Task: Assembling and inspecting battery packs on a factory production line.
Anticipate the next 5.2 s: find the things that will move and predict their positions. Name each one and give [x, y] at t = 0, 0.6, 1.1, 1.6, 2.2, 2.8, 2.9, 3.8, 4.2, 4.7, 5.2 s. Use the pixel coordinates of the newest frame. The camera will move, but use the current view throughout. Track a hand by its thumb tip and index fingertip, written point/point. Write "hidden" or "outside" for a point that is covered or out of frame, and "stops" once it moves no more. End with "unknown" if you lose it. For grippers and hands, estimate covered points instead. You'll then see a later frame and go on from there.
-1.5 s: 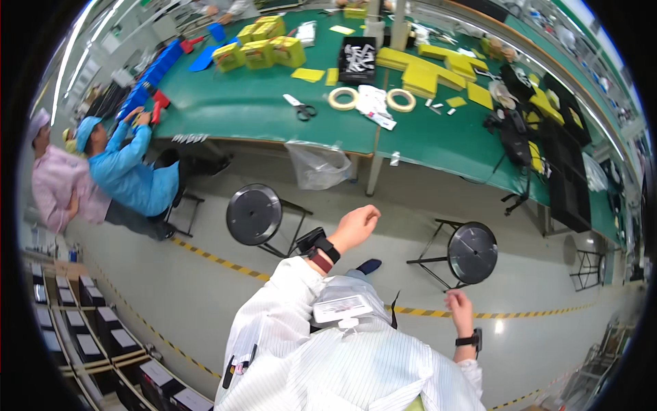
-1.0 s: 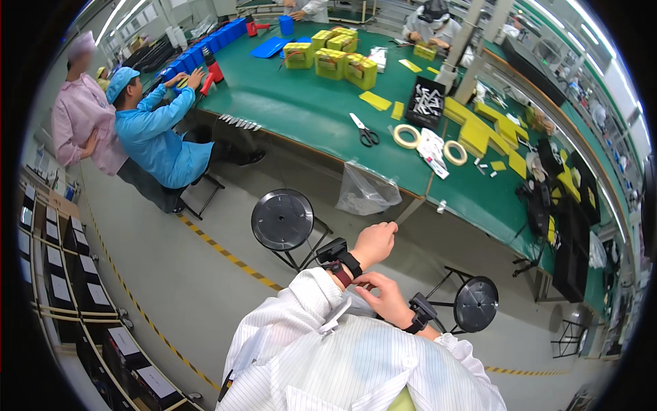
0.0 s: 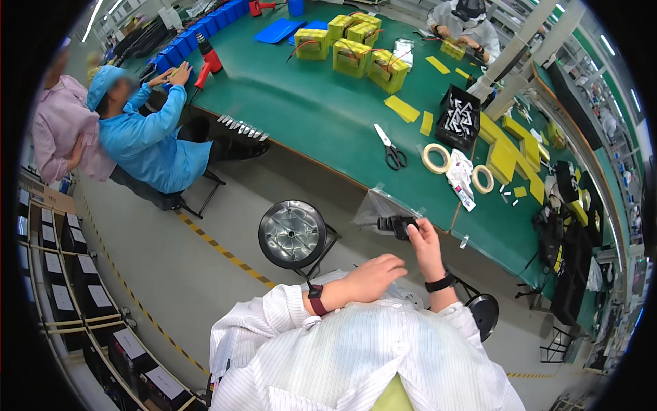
left hand: [393, 274]/[402, 268] [373, 206]/[378, 204] [365, 216]/[369, 213] [378, 262]/[378, 261] [330, 245]/[331, 227] [263, 274]/[266, 270] [260, 279]/[263, 275] [405, 353]/[418, 343] [457, 391]/[458, 390] [537, 384]/[533, 379] [563, 366]/[570, 358]
right hand: [407, 226]/[410, 226] [331, 287]/[332, 273] [326, 271]/[326, 265] [365, 228]/[366, 229] [330, 245]/[333, 239] [347, 214]/[338, 215] [347, 211]/[339, 211] [407, 357]/[416, 352] [465, 392]/[464, 389] [519, 396]/[520, 395] [546, 382]/[544, 380]

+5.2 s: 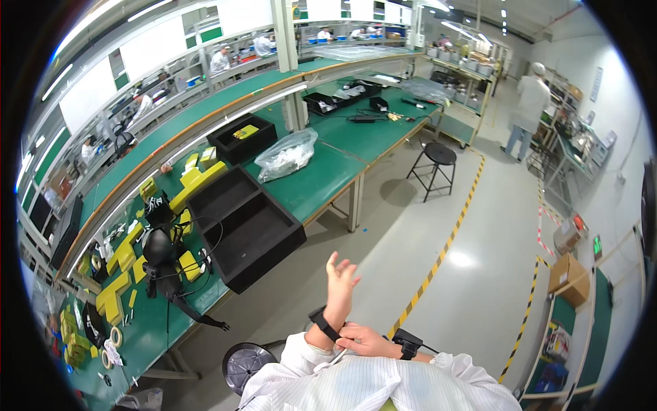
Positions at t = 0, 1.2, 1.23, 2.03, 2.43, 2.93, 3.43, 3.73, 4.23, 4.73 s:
green-cell battery pack with exposed top and circuit board: hidden hidden hidden hidden hidden hidden hidden hidden [268, 157] [285, 153]
left hand: [355, 269]/[344, 251] [293, 181]/[289, 181] [290, 186]/[286, 186] [295, 211]/[280, 212] [293, 208]/[281, 212] [292, 207]/[279, 211] [294, 207]/[280, 210] [295, 207]/[281, 209] [287, 179]/[277, 183] [288, 163]/[284, 163]
right hand: [336, 344]/[334, 343] [344, 139]/[337, 139] [339, 134]/[332, 133] [279, 129]/[283, 130] [281, 131]/[285, 133] [281, 132]/[284, 135] [281, 132]/[283, 136] [276, 131]/[275, 136] [274, 145]/[271, 153] [298, 144]/[291, 145]

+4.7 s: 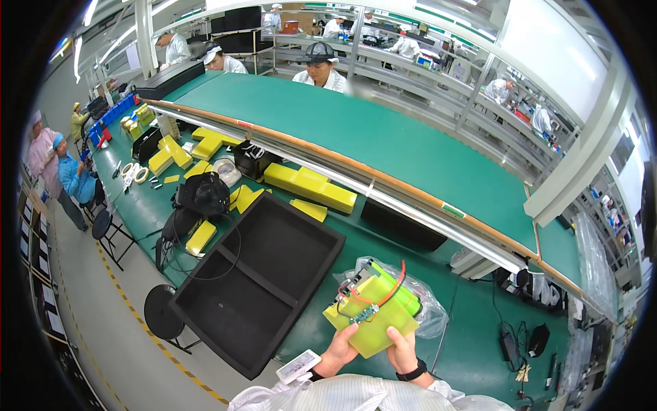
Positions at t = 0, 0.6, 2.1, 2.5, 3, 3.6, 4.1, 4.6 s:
green-cell battery pack with exposed top and circuit board: [374, 309] [357, 403] [63, 337] [49, 278] [59, 213] [82, 162] [107, 151] [111, 157]
left hand: [355, 325]/[363, 309] [339, 402]/[344, 375] [81, 361]/[85, 348] [59, 299]/[66, 290] [63, 229]/[72, 225] [84, 172]/[90, 166] [105, 164]/[113, 159] [109, 168]/[118, 158]
right hand: [391, 328]/[394, 310] outside/[391, 369] [73, 342]/[75, 326] [56, 283]/[61, 271] [63, 221]/[72, 213] [86, 171]/[95, 163] [109, 168]/[119, 158] [115, 177]/[123, 168]

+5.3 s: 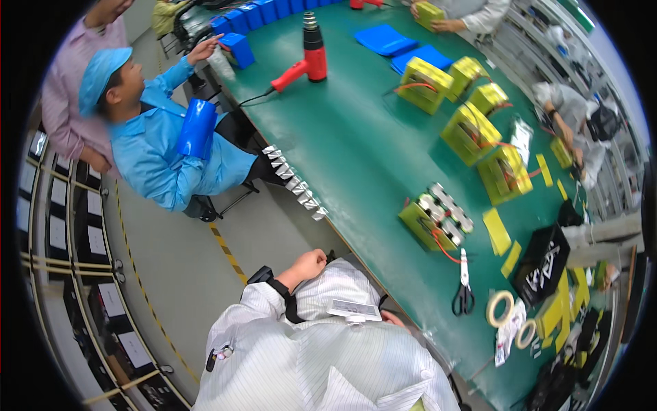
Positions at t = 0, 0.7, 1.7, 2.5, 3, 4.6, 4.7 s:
left hand: [323, 261]/[323, 258] [336, 233]/[332, 231] [281, 216]/[280, 226] [321, 258]/[328, 266] [316, 254]/[337, 237] [294, 211]/[304, 211] [292, 211]/[302, 210]
right hand: [383, 322]/[382, 313] [363, 304]/[364, 300] [298, 263]/[302, 233] [340, 262]/[347, 249] [325, 259]/[328, 252] [289, 265]/[288, 261] [290, 265]/[288, 261]

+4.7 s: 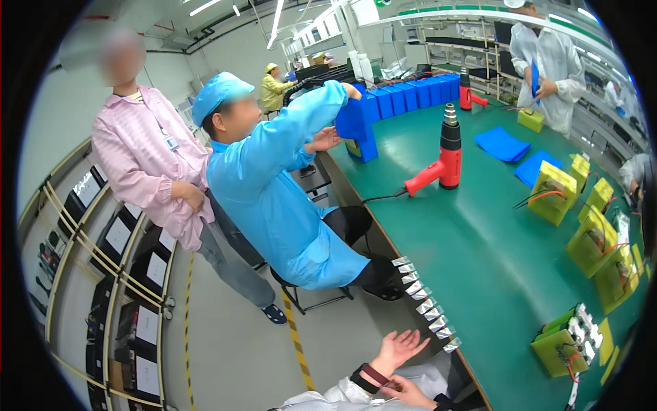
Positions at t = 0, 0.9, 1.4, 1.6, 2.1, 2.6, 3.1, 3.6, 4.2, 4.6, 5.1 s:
left hand: [397, 330]/[409, 331] [412, 341]/[417, 339] [424, 360]/[425, 344] [430, 368]/[435, 356] [443, 384]/[451, 376] [431, 390]/[434, 374] [447, 386]/[455, 365] [437, 390]/[445, 371] [450, 376]/[456, 355] [458, 370]/[465, 349] [437, 380]/[439, 375]
right hand: [382, 389]/[380, 384] [388, 389]/[396, 379] [387, 397]/[390, 392] [392, 389]/[396, 380] [380, 390]/[386, 381] [439, 393]/[434, 388] [515, 409]/outside [514, 409]/outside [516, 404]/[516, 407] [513, 404]/[513, 408] outside

